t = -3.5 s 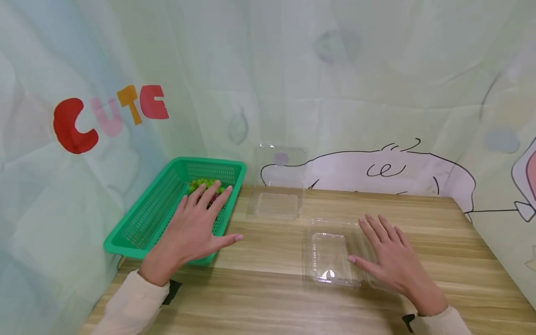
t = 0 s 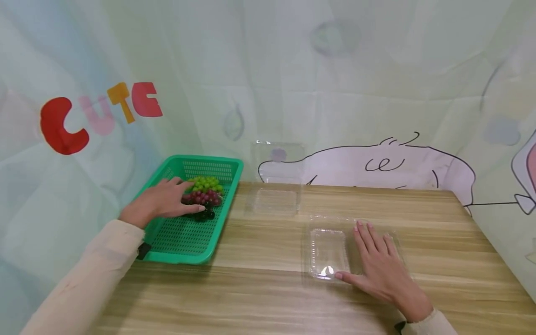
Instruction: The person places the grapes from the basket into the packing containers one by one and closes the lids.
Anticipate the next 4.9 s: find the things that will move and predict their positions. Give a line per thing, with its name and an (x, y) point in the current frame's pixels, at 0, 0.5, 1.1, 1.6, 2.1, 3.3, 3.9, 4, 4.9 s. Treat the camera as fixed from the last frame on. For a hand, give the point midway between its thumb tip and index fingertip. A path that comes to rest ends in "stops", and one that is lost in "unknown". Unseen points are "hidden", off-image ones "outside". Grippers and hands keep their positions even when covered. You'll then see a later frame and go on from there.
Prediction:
left hand: (190, 195) (189, 199) (187, 200) (186, 204) (185, 206) (184, 208) (182, 214) (183, 211) (182, 208)

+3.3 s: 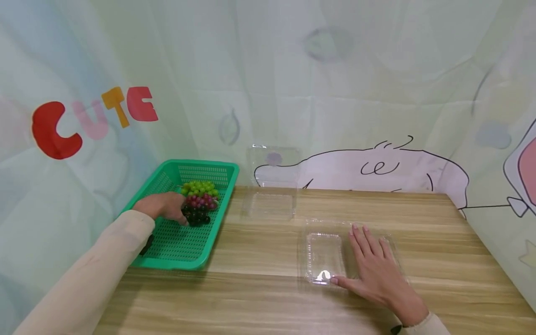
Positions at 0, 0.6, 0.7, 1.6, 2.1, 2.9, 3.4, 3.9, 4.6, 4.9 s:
left hand: (179, 212) (177, 218) (178, 215) (177, 213) (177, 217) (181, 214) (181, 215) (180, 220) (177, 223) (181, 217)

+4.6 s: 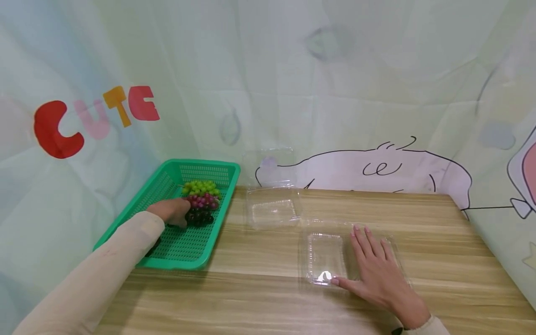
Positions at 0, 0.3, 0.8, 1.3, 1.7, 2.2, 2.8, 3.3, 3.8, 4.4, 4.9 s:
bunch of black grapes: (197, 217) (197, 215) (197, 213) (196, 212) (195, 212) (193, 212) (192, 209) (191, 208) (188, 206) (184, 204) (182, 202)
left hand: (179, 223) (182, 216) (182, 218) (181, 216) (182, 214) (181, 211) (181, 203) (180, 210) (178, 210) (178, 206) (176, 203)

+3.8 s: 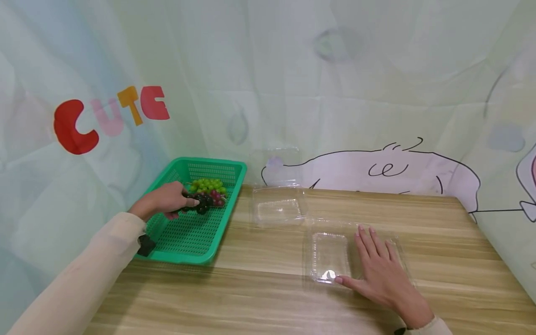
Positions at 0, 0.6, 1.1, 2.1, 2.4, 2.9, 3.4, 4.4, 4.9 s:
bunch of black grapes: (196, 203) (192, 201) (190, 199) (195, 199) (199, 199) (212, 198) (225, 201) (254, 214) (268, 221)
left hand: (186, 206) (186, 203) (184, 199) (188, 200) (192, 198) (203, 196) (216, 198) (245, 209) (258, 217)

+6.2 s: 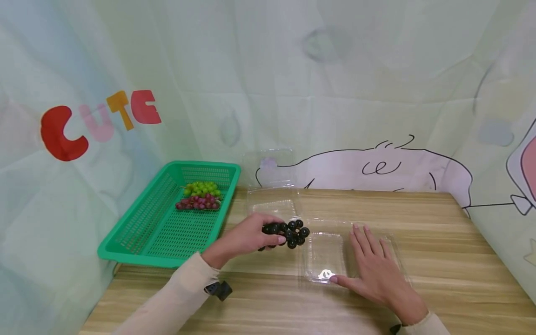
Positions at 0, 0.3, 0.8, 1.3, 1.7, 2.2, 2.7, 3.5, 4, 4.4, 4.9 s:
bunch of black grapes: (284, 234) (290, 236) (300, 241) (311, 245) (320, 249) (327, 253) (333, 256) (334, 248) (333, 246) (333, 243) (336, 242)
left hand: (277, 233) (282, 236) (293, 240) (303, 244) (309, 250) (317, 253) (322, 255) (321, 253) (319, 250) (321, 246) (322, 244)

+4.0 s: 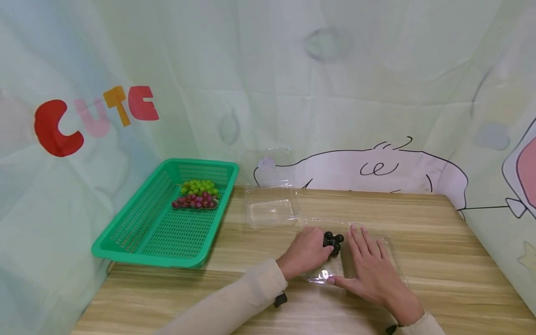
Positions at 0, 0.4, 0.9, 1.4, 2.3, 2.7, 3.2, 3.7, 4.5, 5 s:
left hand: (317, 250) (319, 246) (320, 244) (321, 242) (326, 258) (326, 253) (328, 246) (327, 244) (326, 248) (321, 242)

